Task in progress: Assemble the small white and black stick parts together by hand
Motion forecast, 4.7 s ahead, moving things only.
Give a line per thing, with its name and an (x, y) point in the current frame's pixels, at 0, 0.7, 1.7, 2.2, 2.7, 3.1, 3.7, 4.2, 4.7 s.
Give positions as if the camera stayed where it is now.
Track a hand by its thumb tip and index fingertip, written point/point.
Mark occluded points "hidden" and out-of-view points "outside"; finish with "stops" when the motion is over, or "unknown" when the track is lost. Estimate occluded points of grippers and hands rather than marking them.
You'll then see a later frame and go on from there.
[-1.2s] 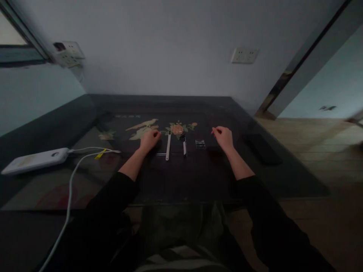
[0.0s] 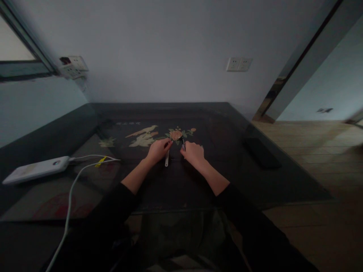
black and silver razor handle: (184, 147) (175, 139) (173, 140) (173, 140) (172, 140) (170, 136) (176, 139) (181, 156) (183, 155)
small razor blade head: (181, 139) (171, 128) (181, 136) (184, 135) (184, 134) (187, 131) (192, 127) stops
left hand: (172, 142)/(170, 148) (176, 138)/(177, 141) (175, 143)/(177, 135) (174, 142)/(177, 135) (173, 142)/(177, 134) (174, 138)/(174, 131) (178, 142)/(179, 140) (184, 152)/(185, 148) (186, 152)/(185, 149)
right hand: (183, 148)/(185, 149) (174, 146)/(173, 142) (181, 137)/(182, 137) (181, 138)/(183, 135) (182, 138)/(183, 135) (186, 134)/(185, 132) (195, 128)/(190, 126) (196, 128)/(189, 127) (194, 129)/(187, 128)

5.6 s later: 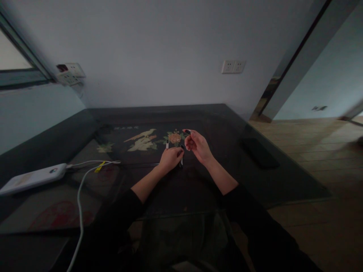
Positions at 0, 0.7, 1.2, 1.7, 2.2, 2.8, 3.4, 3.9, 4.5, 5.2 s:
small razor blade head: (187, 131) (180, 145) (178, 144) (178, 145) (177, 146) (177, 147) (176, 146) (180, 144) (181, 142) (184, 138)
left hand: (182, 153)/(184, 154) (178, 150)/(181, 144) (176, 147)/(179, 143) (178, 148)/(179, 144) (177, 147)/(177, 145) (177, 147)/(178, 145) (178, 146)/(178, 144) (180, 147)/(180, 144) (173, 139)/(174, 135) (169, 153)/(166, 154)
right hand: (190, 132)/(184, 132) (176, 147)/(177, 145) (179, 143)/(180, 148) (180, 143)/(183, 147) (178, 144)/(181, 147) (178, 143)/(182, 147) (179, 142)/(181, 146) (180, 141)/(174, 149) (184, 141)/(178, 144) (187, 137)/(179, 138)

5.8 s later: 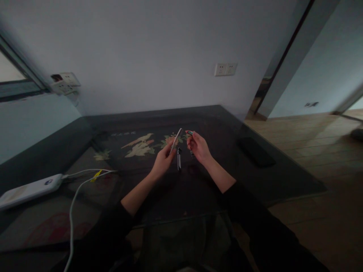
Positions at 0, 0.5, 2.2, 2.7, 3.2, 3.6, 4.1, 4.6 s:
slim white brush: (175, 141) hidden (182, 144) stops
right hand: (193, 132)/(186, 133) (190, 134)/(186, 138) (189, 135)/(184, 138) (189, 135)/(188, 141) (189, 135)/(187, 141) (189, 135)/(185, 138) (189, 135)/(188, 142) (189, 135)/(184, 138)

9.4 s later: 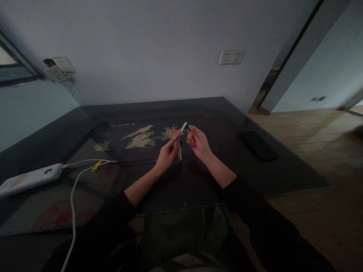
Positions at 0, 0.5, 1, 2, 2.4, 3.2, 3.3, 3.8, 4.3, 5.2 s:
right hand: (192, 127)/(190, 133) (191, 127)/(186, 129) (191, 128)/(188, 132) (193, 126)/(189, 134) (192, 126)/(186, 132) (192, 127)/(191, 136) (191, 128)/(189, 133) (192, 125)/(185, 127) (193, 126)/(191, 134) (193, 127)/(192, 135)

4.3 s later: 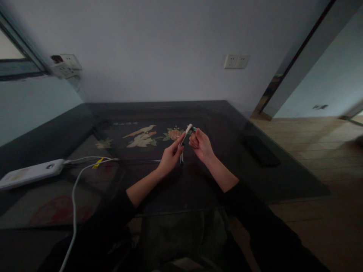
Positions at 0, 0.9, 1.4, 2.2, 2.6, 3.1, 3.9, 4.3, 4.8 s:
right hand: (197, 128)/(194, 136) (197, 129)/(195, 137) (197, 130)/(190, 129) (196, 129)/(189, 130) (197, 129)/(191, 133) (197, 129)/(191, 134) (196, 130)/(193, 135) (196, 130)/(190, 131) (197, 129)/(189, 131)

